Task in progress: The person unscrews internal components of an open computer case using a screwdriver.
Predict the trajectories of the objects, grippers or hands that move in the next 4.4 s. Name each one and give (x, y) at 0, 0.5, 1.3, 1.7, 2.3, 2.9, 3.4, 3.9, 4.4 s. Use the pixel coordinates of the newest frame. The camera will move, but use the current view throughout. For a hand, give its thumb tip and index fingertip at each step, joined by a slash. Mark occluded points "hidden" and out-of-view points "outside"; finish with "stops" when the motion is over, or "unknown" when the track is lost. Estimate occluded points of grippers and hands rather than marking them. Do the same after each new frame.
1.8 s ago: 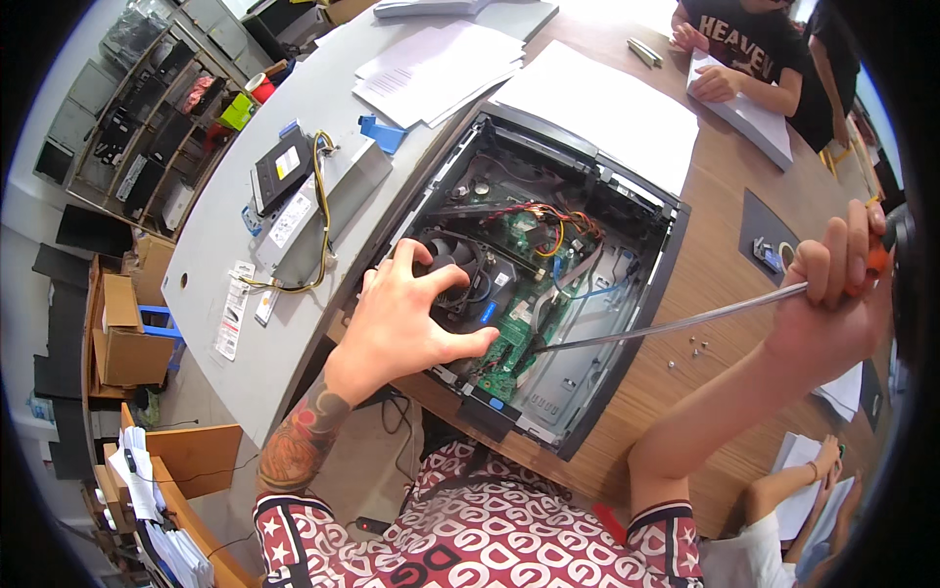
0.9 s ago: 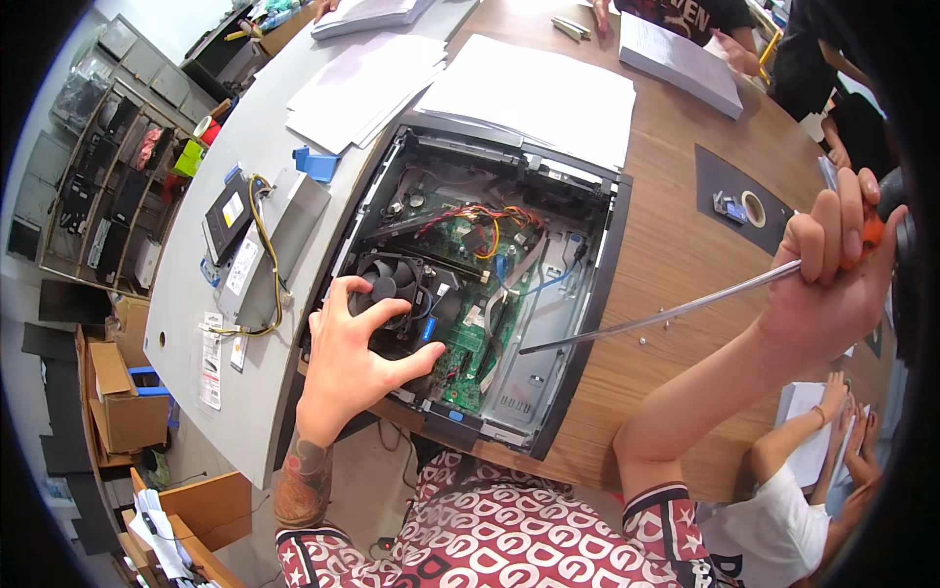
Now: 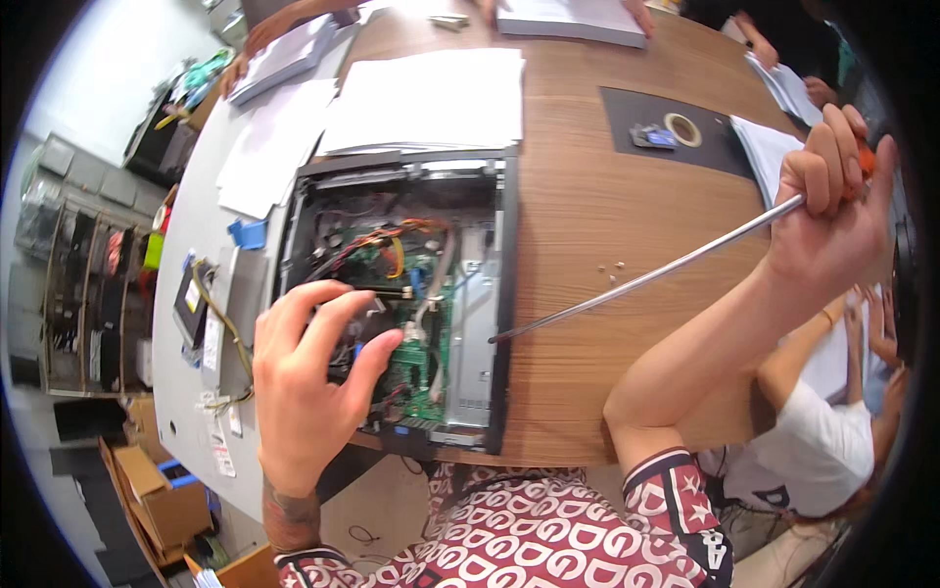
long screwdriver with orange and black handle: (742, 229) (799, 249) (764, 256) (707, 47) (260, 71) (293, 60) (287, 64) (340, 44) (338, 50)
left hand: (405, 340)/(373, 302) (591, 265)/(599, 252) (318, 199)/(320, 185) (336, 223)/(336, 212) (325, 231)/(328, 223) (327, 245)/(323, 231) (294, 254)/(295, 251) (321, 224)/(327, 226) (328, 239)/(327, 227)

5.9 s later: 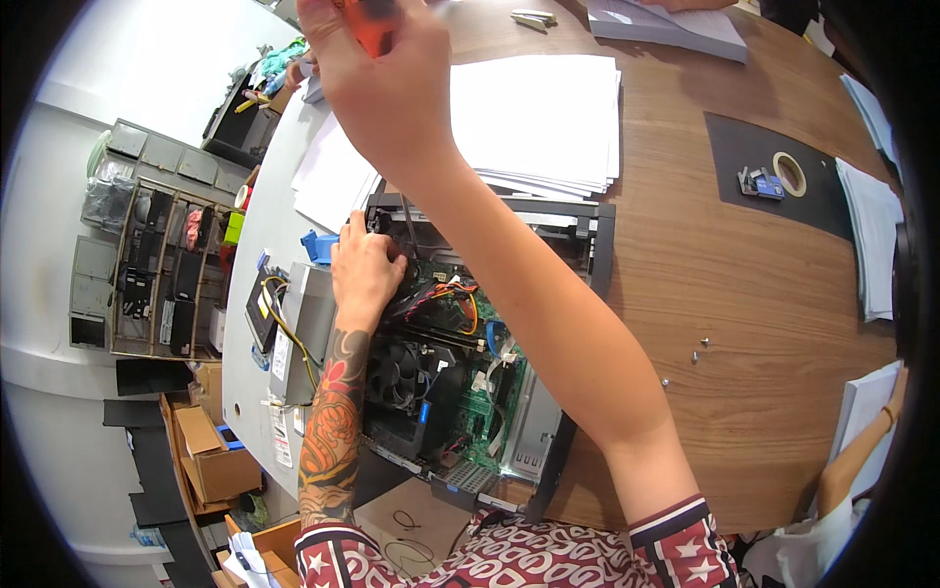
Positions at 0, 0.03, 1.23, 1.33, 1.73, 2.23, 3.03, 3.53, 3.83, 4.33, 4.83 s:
long screwdriver with orange and black handle: (386, 96) (386, 96) (389, 92) (386, 96) (359, 113) (332, 148) (338, 141) (338, 141) (325, 155) (278, 144) (318, 140)
left hand: (400, 260)/(393, 255) (400, 260)/(393, 255) (393, 256)/(400, 243) (387, 251)/(390, 235) (374, 245)/(387, 225) (410, 246)/(412, 225) (414, 236)/(415, 223) (416, 235)/(421, 223) (415, 237)/(420, 224) (404, 239)/(411, 231) (389, 238)/(381, 229)
right hand: (297, 9)/(341, 31) (297, 8)/(341, 31) (304, 4)/(346, 29) (312, 4)/(342, 24) outside/(337, 6) (271, 12)/(310, 43) (278, 5)/(321, 37) (288, 5)/(312, 45) (265, 23)/(301, 54) (255, 106)/(232, 74) (265, 168)/(288, 170)

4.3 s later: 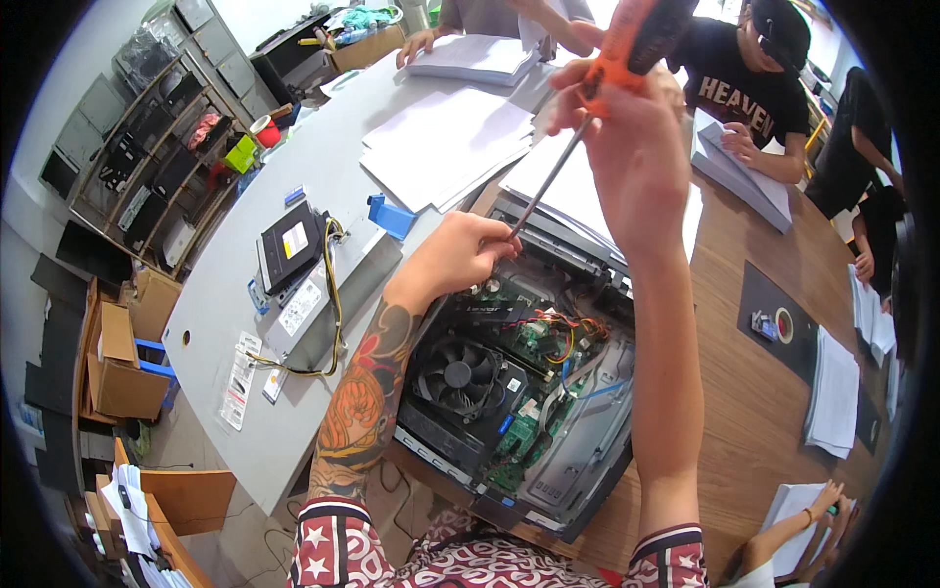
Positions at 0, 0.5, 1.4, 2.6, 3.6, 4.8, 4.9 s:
long screwdriver with orange and black handle: (585, 125) (553, 134) (488, 116) (478, 104) (487, 100) (471, 112) (481, 111)
left hand: (508, 252)/(515, 248) (510, 246)/(502, 234) (493, 230)/(491, 214) (498, 218)/(494, 194) (503, 209)/(493, 196) stops
right hand: (617, 90)/(581, 32) (490, 117)/(483, 131) (478, 189)/(480, 177) (478, 193)/(469, 183) (489, 185)/(479, 177) (475, 193)/(467, 176) (478, 191)/(467, 176)

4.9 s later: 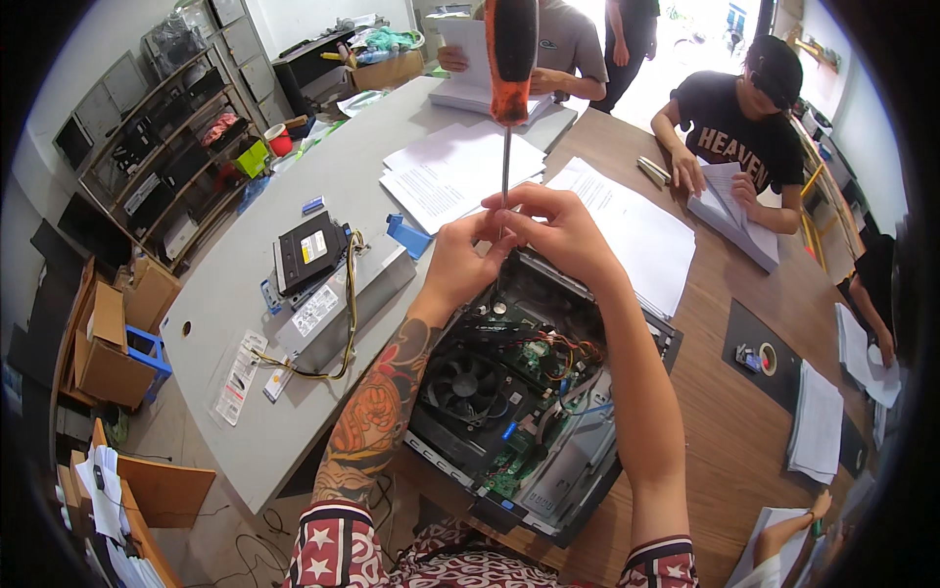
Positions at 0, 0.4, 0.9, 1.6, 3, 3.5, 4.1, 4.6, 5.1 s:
long screwdriver with orange and black handle: (507, 147) (516, 146) (517, 149) (557, 157) (493, 153) (493, 152) (486, 149) (500, 166) (469, 157)
left hand: (514, 239)/(510, 229) (516, 239)/(511, 232) (507, 244)/(512, 247) (522, 246)/(528, 251) (473, 24)/(534, 31) (510, 67)/(501, 13) (457, 136)/(470, 108) (493, 221)/(498, 216) (480, 220)/(481, 217)
right hand: (499, 218)/(489, 204) (503, 215)/(499, 215) (529, 140)/(493, 129) (524, 63)/(532, 109) (483, 220)/(470, 227) (485, 221)/(472, 218) (480, 232)/(496, 229) (487, 237)/(488, 229) (482, 241)/(472, 227)

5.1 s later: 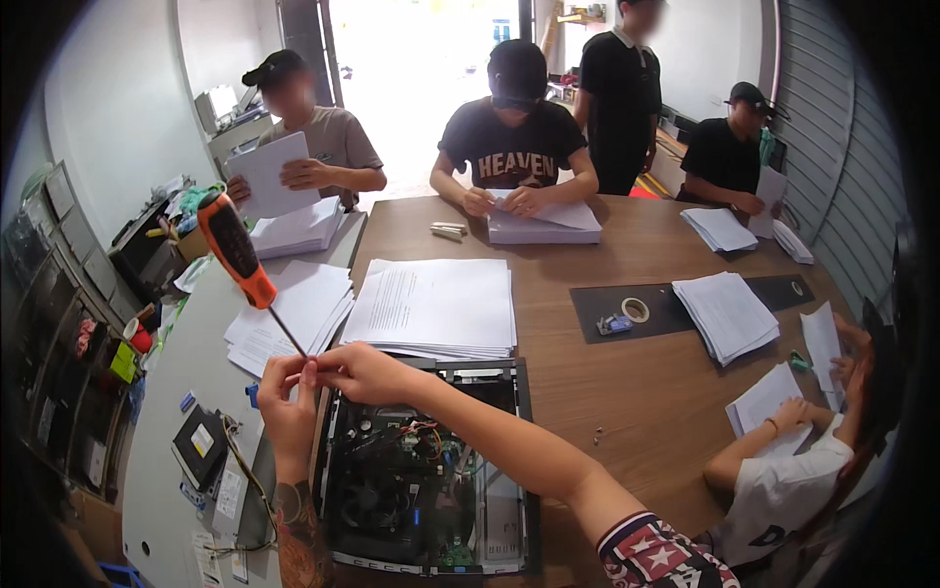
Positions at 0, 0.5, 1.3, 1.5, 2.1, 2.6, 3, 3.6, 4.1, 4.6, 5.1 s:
long screwdriver with orange and black handle: (276, 316) (274, 321) (283, 313) (288, 319) (297, 303) (300, 299) (295, 290) (289, 302) (296, 287) (317, 287) (289, 295)
left hand: (308, 364)/(308, 361) (310, 369)/(310, 363) (316, 368)/(315, 365) (319, 371)/(317, 365) (322, 364)/(321, 354) (320, 364)/(320, 352) (323, 362)/(319, 349) (299, 356)/(303, 359) (298, 356)/(293, 373) (307, 357)/(292, 379) (310, 361)/(300, 372)
right hand: (317, 380)/(306, 372) (319, 379)/(313, 370) (326, 381)/(323, 373) (325, 376)/(324, 370) (327, 373)/(327, 367) (327, 371)/(323, 365) (325, 372)/(317, 362) (322, 378)/(320, 375) (323, 370)/(321, 369) (328, 371)/(343, 364) (326, 372)/(319, 369)

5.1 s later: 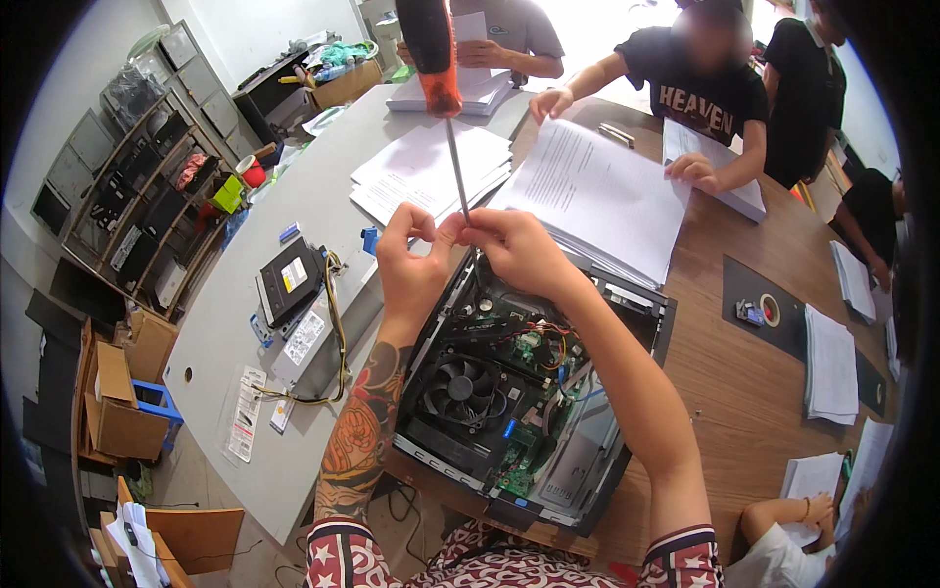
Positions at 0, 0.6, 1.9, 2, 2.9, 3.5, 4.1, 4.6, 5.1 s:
long screwdriver with orange and black handle: (451, 140) (455, 142) (476, 143) (477, 143) (463, 137) (468, 135) (464, 144) (468, 143) (474, 132)
left hand: (454, 218)/(438, 226) (464, 216)/(463, 212) (479, 226)/(480, 208) (479, 227)/(480, 208) (479, 213)/(477, 206) (483, 209)/(475, 200) (484, 217)/(483, 207) (478, 213)/(478, 190) (478, 215)/(480, 196)
right hand: (468, 235)/(460, 230) (467, 231)/(474, 231) (479, 229)/(482, 226) (479, 230)/(483, 227) (463, 234)/(462, 226) (469, 226)/(470, 218) stops

